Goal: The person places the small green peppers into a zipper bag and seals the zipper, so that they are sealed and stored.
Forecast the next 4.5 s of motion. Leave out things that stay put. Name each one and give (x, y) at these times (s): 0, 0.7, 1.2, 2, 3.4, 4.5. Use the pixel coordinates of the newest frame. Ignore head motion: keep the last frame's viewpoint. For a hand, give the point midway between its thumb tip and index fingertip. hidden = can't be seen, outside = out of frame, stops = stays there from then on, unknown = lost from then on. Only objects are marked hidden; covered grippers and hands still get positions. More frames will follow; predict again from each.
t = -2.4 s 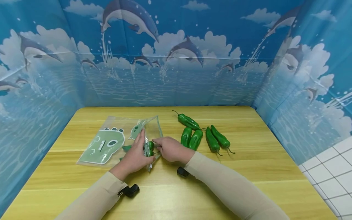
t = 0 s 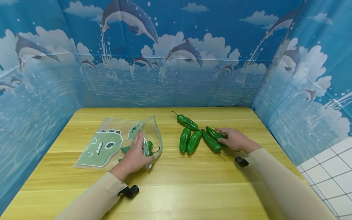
small green pepper: (217, 135) (218, 136) (218, 136) (218, 126) (163, 144) (156, 146)
right hand: (222, 134) (223, 137) (223, 136) (224, 127) (171, 144) (164, 146)

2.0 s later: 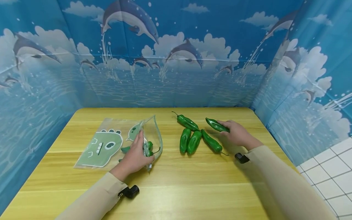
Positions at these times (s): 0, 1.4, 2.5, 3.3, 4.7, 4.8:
small green pepper: (218, 126) (164, 144) (156, 146) (153, 146) (148, 147) (148, 147)
right hand: (224, 127) (172, 144) (165, 146) (163, 145) (165, 145) (165, 147)

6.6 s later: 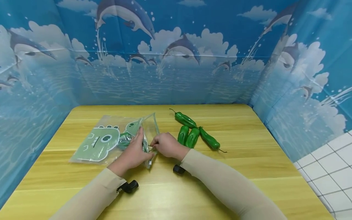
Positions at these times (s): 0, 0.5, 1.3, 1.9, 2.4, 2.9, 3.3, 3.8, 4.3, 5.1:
small green pepper: (209, 139) (209, 139) (209, 139) (209, 139) (208, 138) (209, 138) (209, 138) (208, 138) (209, 138) (212, 126)
right hand: (157, 147) (162, 139) (196, 125) (205, 131) (208, 135) (210, 136) (211, 136) (211, 136) (211, 137) (216, 128)

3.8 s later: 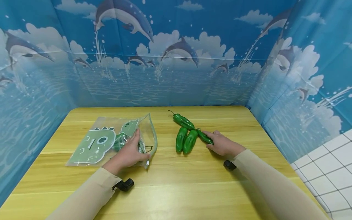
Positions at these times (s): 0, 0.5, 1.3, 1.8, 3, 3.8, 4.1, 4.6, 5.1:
small green pepper: (207, 139) (207, 139) (210, 128) (173, 137) (150, 150) (148, 149) (147, 149) (145, 150) (144, 150)
right hand: (209, 138) (209, 138) (214, 129) (180, 139) (159, 149) (156, 149) stops

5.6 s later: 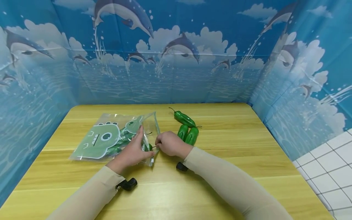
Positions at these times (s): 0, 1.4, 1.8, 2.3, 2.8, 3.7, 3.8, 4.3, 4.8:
right hand: (161, 146) (157, 148) (159, 147) (158, 147) (165, 131) (186, 119) (187, 120) (193, 128) (194, 133)

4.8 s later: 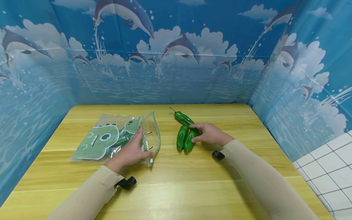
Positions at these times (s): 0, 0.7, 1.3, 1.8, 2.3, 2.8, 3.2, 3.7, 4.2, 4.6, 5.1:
small green pepper: (190, 141) (189, 141) (188, 142) (188, 142) (189, 143) (189, 143) (183, 138) (164, 133) (157, 136) (154, 138) (148, 142)
right hand: (195, 133) (196, 141) (195, 142) (195, 143) (195, 142) (195, 143) (190, 138) (174, 132) (168, 135) (165, 138) (157, 140)

